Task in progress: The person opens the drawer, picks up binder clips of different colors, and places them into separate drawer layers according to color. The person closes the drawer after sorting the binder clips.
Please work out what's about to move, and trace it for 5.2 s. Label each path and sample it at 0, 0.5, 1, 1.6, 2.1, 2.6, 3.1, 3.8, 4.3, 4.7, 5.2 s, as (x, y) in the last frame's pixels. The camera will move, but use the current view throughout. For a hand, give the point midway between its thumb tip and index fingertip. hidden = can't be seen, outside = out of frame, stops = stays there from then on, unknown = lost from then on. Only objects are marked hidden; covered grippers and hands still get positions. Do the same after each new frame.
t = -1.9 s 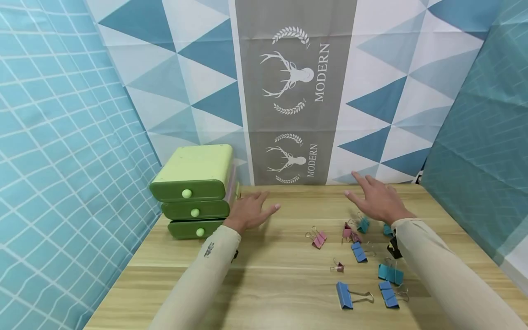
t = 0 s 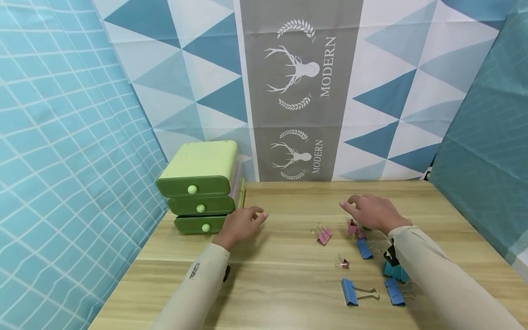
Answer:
green three-drawer organizer: (202, 186) (202, 186) (202, 186) (202, 186) (202, 186) (202, 186) (202, 186) (202, 186) (203, 185) (203, 185) (215, 185)
dark green drawer with round knob: (194, 186) (194, 186) (194, 186) (194, 186) (194, 186) (194, 186) (194, 186) (194, 186) (194, 186) (196, 187) (211, 187)
left hand: (261, 215) (250, 220) (234, 218) (196, 217) (174, 216) (166, 214) (165, 213) (165, 209) unknown
right hand: (342, 208) (334, 209) (317, 210) (302, 214) (290, 216) (272, 220) (253, 218) (235, 206) (225, 206) (226, 207) (241, 207)

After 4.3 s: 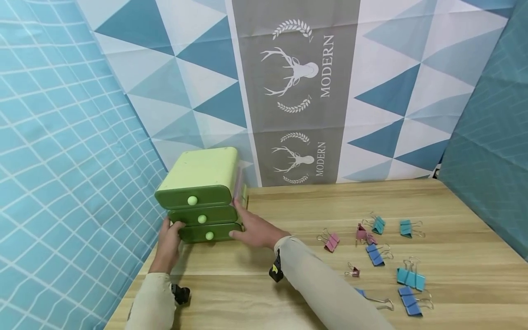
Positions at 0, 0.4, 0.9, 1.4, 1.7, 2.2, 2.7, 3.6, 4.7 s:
green three-drawer organizer: (202, 194) (203, 194) (216, 194) (233, 192) (245, 192) (268, 192) (289, 192) (296, 190) (296, 190)
dark green drawer with round knob: (193, 197) (196, 197) (211, 196) (229, 194) (241, 194) (266, 194) (288, 193) (294, 194) (295, 203)
right hand: (226, 216) (227, 217) (242, 216) (261, 215) (272, 215) (296, 216) (319, 214) (301, 209) (282, 213)

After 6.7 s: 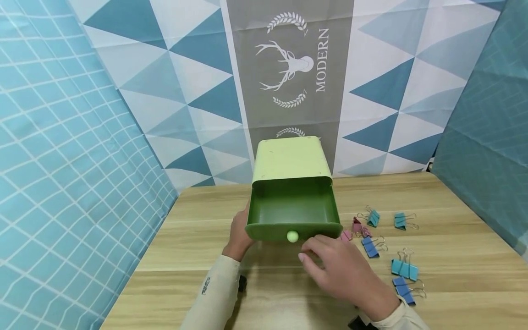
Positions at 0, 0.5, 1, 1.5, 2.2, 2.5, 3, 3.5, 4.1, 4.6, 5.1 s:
small pink binder clip: (349, 263) (349, 263) (349, 263) (349, 263) (349, 263) (349, 263) (349, 263) (350, 261) (353, 257) (355, 239) (352, 221)
left hand: (255, 211) (255, 212) (255, 209) (253, 217) (248, 225) stops
right hand: (296, 260) (317, 258) (337, 257) (348, 259) (351, 260) (348, 265) (343, 266) (345, 267) (348, 263) (352, 247) (355, 225)

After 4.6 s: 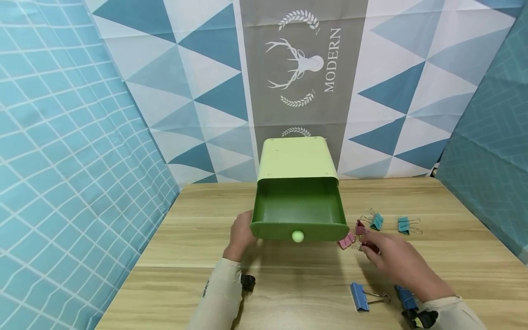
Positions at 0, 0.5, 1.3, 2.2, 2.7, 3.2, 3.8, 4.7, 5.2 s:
small pink binder clip: (361, 242) (360, 224) (346, 199) (325, 197) (318, 201) (310, 206) hidden hidden hidden
left hand: (252, 225) (254, 223) (261, 205) (261, 208) (258, 204) stops
right hand: (357, 250) (362, 227) (346, 200) (324, 198) (315, 203) (308, 206) (315, 197) (347, 204) (356, 217)

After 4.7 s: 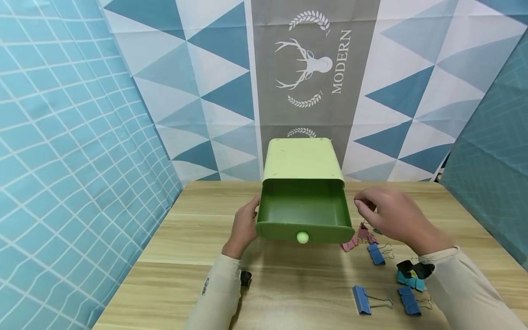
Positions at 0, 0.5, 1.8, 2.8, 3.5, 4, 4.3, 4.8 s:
larger pink binder clip: (350, 244) (350, 244) (350, 244) (346, 246) (348, 245) (354, 239) (359, 232) (364, 224)
right hand: (353, 207) (362, 219) (354, 232) (340, 238) (345, 245) (350, 236) (357, 227) (365, 215)

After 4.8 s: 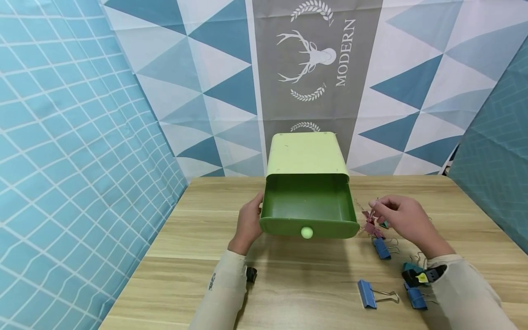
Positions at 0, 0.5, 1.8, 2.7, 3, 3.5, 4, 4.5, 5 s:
larger pink binder clip: (369, 219) (372, 214) (311, 202) (306, 212) stops
right hand: (370, 210) (374, 198) (306, 196) (305, 194) (318, 188) (349, 186) (361, 199) (366, 213) (367, 220)

